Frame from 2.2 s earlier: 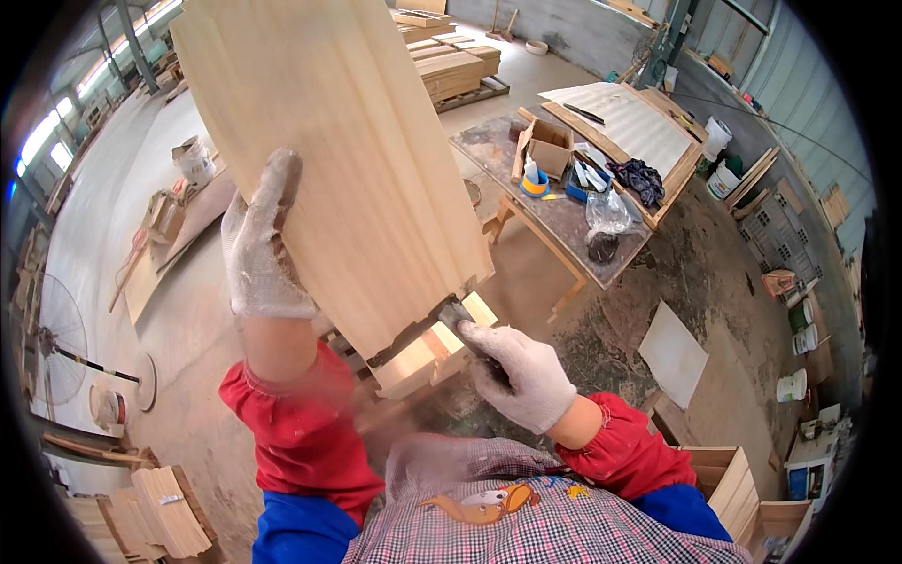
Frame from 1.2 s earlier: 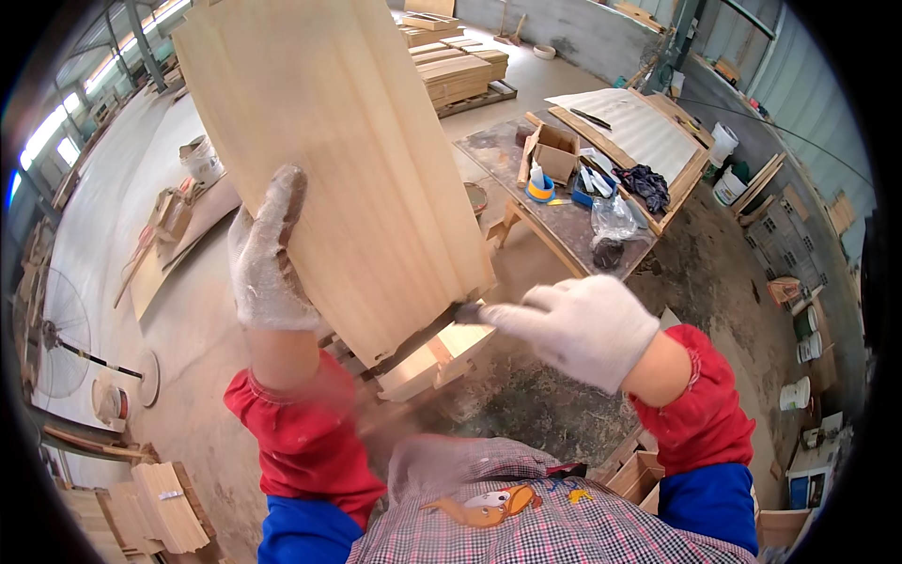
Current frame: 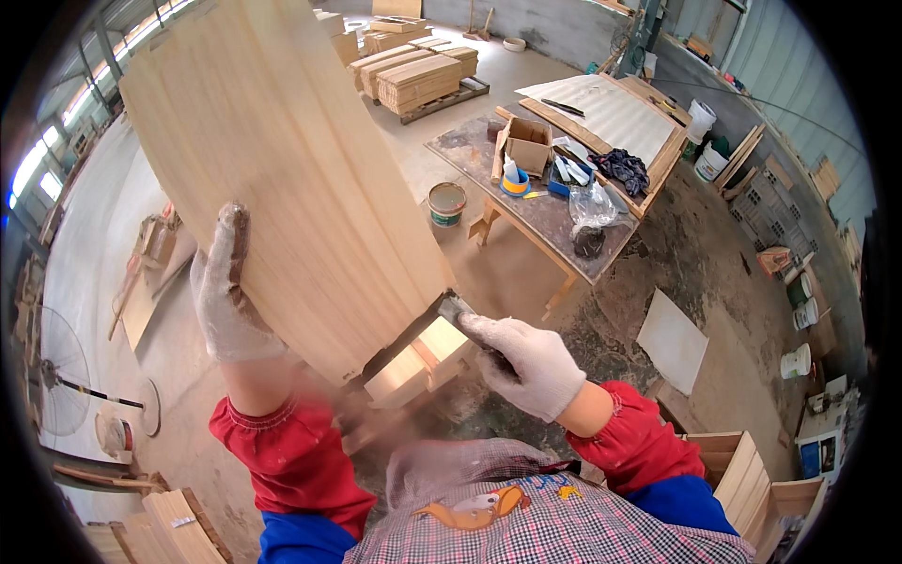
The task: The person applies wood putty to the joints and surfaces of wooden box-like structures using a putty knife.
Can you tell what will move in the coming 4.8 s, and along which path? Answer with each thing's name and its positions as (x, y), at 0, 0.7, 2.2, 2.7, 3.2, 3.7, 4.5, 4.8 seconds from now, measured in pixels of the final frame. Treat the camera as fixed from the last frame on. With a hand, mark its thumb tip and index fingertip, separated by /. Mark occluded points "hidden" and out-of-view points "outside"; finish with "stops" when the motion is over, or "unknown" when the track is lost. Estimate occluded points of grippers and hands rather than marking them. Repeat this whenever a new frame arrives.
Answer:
light wooden drawer box: (293, 190) (292, 185) (292, 183) (288, 186) (292, 194) (298, 203) (320, 233) (321, 234)
putty knife: (467, 323) (483, 318) (387, 388) (485, 320) (470, 340) (540, 275) (284, 282) (287, 284)
left hand: (220, 226)/(238, 196) (217, 226)/(240, 196) (227, 220)/(245, 189) (231, 232)/(246, 203) (240, 236)/(252, 218) (277, 261)/(286, 245) (375, 376)/(378, 351) (370, 378)/(381, 350)
right hand: (494, 361)/(472, 320) (497, 350)/(484, 314) (457, 397)/(406, 376) (534, 349)/(500, 319) (514, 366)/(480, 339) (573, 305)/(550, 274) (336, 362)/(293, 286) (343, 373)/(299, 300)

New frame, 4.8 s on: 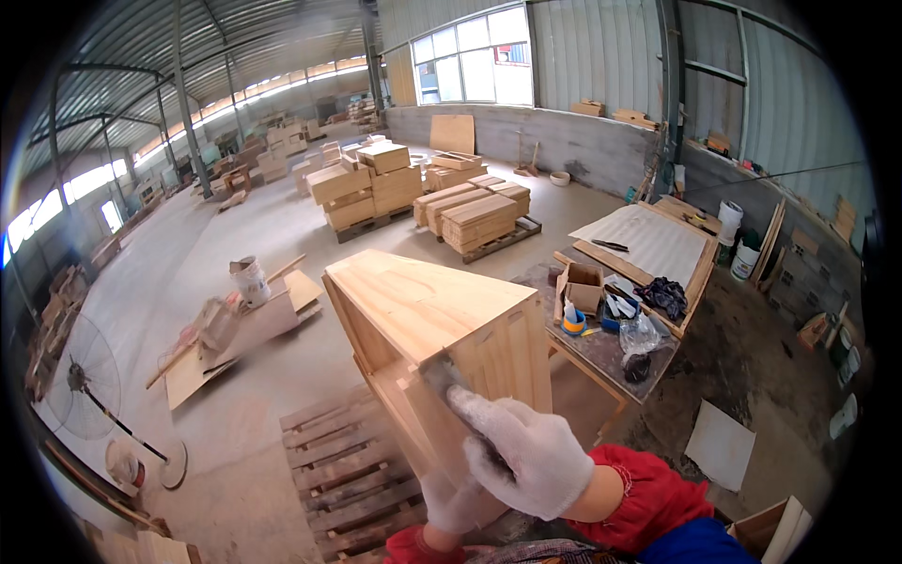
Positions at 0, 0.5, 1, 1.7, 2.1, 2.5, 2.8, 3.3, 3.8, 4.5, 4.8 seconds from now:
light wooden drawer box: (443, 361) (444, 363) (447, 369) (449, 375) (450, 378) stops
putty knife: (455, 391) (479, 392) (461, 398) (566, 328) (532, 314) (536, 337) (586, 317) (541, 311) (576, 315) (524, 363) (572, 330)
left hand: (475, 469)/(479, 453) (483, 468)/(479, 454) (482, 473)/(482, 459) (478, 478)/(479, 472) (473, 476)/(475, 464) (474, 477)/(474, 459) (473, 479)/(476, 468) (472, 482)/(472, 467) stops
right hand: (485, 451)/(467, 400) (499, 438)/(486, 394) (519, 427)/(480, 391) (606, 358)/(577, 326) (560, 361)/(540, 321) (589, 360)/(549, 337) (612, 348)/(592, 321) (571, 357)/(549, 321) (608, 347)/(583, 321) (573, 388)/(543, 360) (604, 365)/(586, 333)

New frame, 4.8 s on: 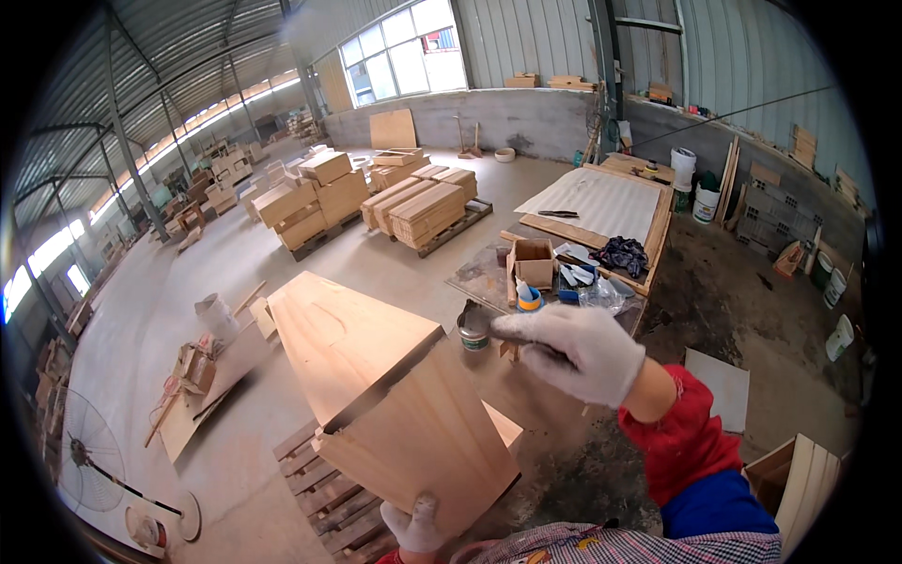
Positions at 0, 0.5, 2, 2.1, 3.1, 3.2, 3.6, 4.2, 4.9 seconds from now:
light wooden drawer box: (390, 395) (395, 393) (382, 390) (382, 392) (395, 394) (391, 394) (391, 398) (380, 437) (376, 449)
putty knife: (490, 326) (467, 366) (386, 454) (383, 447) (433, 395) (398, 430) (507, 334) (502, 390) (576, 444)
left hand: (430, 495)/(426, 472) (428, 495)/(423, 481) (453, 498)/(445, 472) (451, 499)/(445, 473) (431, 498)/(431, 481) (431, 500)/(429, 478) (421, 503)/(424, 490) (439, 563)/(427, 549) (300, 437)/(319, 421)
right hand: (534, 357)/(506, 327) (491, 407)/(474, 368) (422, 486)/(391, 451) (422, 485)/(390, 451) (511, 407)/(460, 389) (489, 424)/(432, 411) (561, 352)/(527, 329) (502, 394)/(485, 366) (567, 424)/(557, 406)

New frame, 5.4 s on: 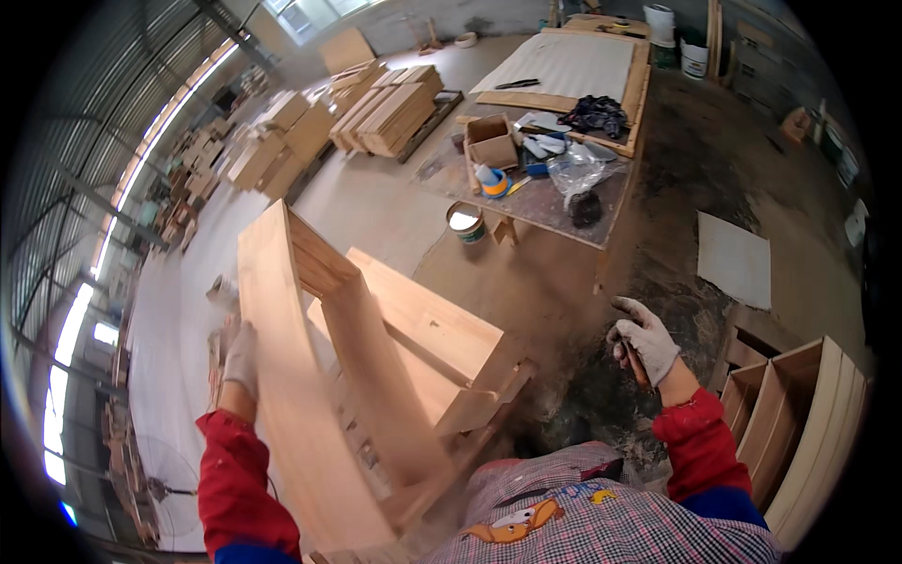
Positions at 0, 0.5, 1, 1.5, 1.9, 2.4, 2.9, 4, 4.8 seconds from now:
light wooden drawer box: (331, 374) (358, 318) (378, 344) (370, 311) (381, 302) (331, 304) (297, 302) stops
putty knife: (633, 360) (630, 358) (629, 387) (526, 304) (522, 305) (524, 351) (409, 409) (418, 399) (408, 405)
left hand: (246, 320)/(253, 316) (263, 290)/(264, 300) (333, 262)/(327, 277) (341, 304)/(335, 279) (504, 414)/(484, 388) (358, 356)/(366, 345) (274, 311)/(286, 296) stops
right hand: (624, 323)/(618, 302) (624, 321)/(619, 300) (622, 354)/(620, 331) (512, 320)/(513, 288) (504, 315)/(503, 296) (517, 350)/(510, 319) (436, 436)/(406, 403) (440, 419)/(414, 397) (440, 434)/(411, 404)

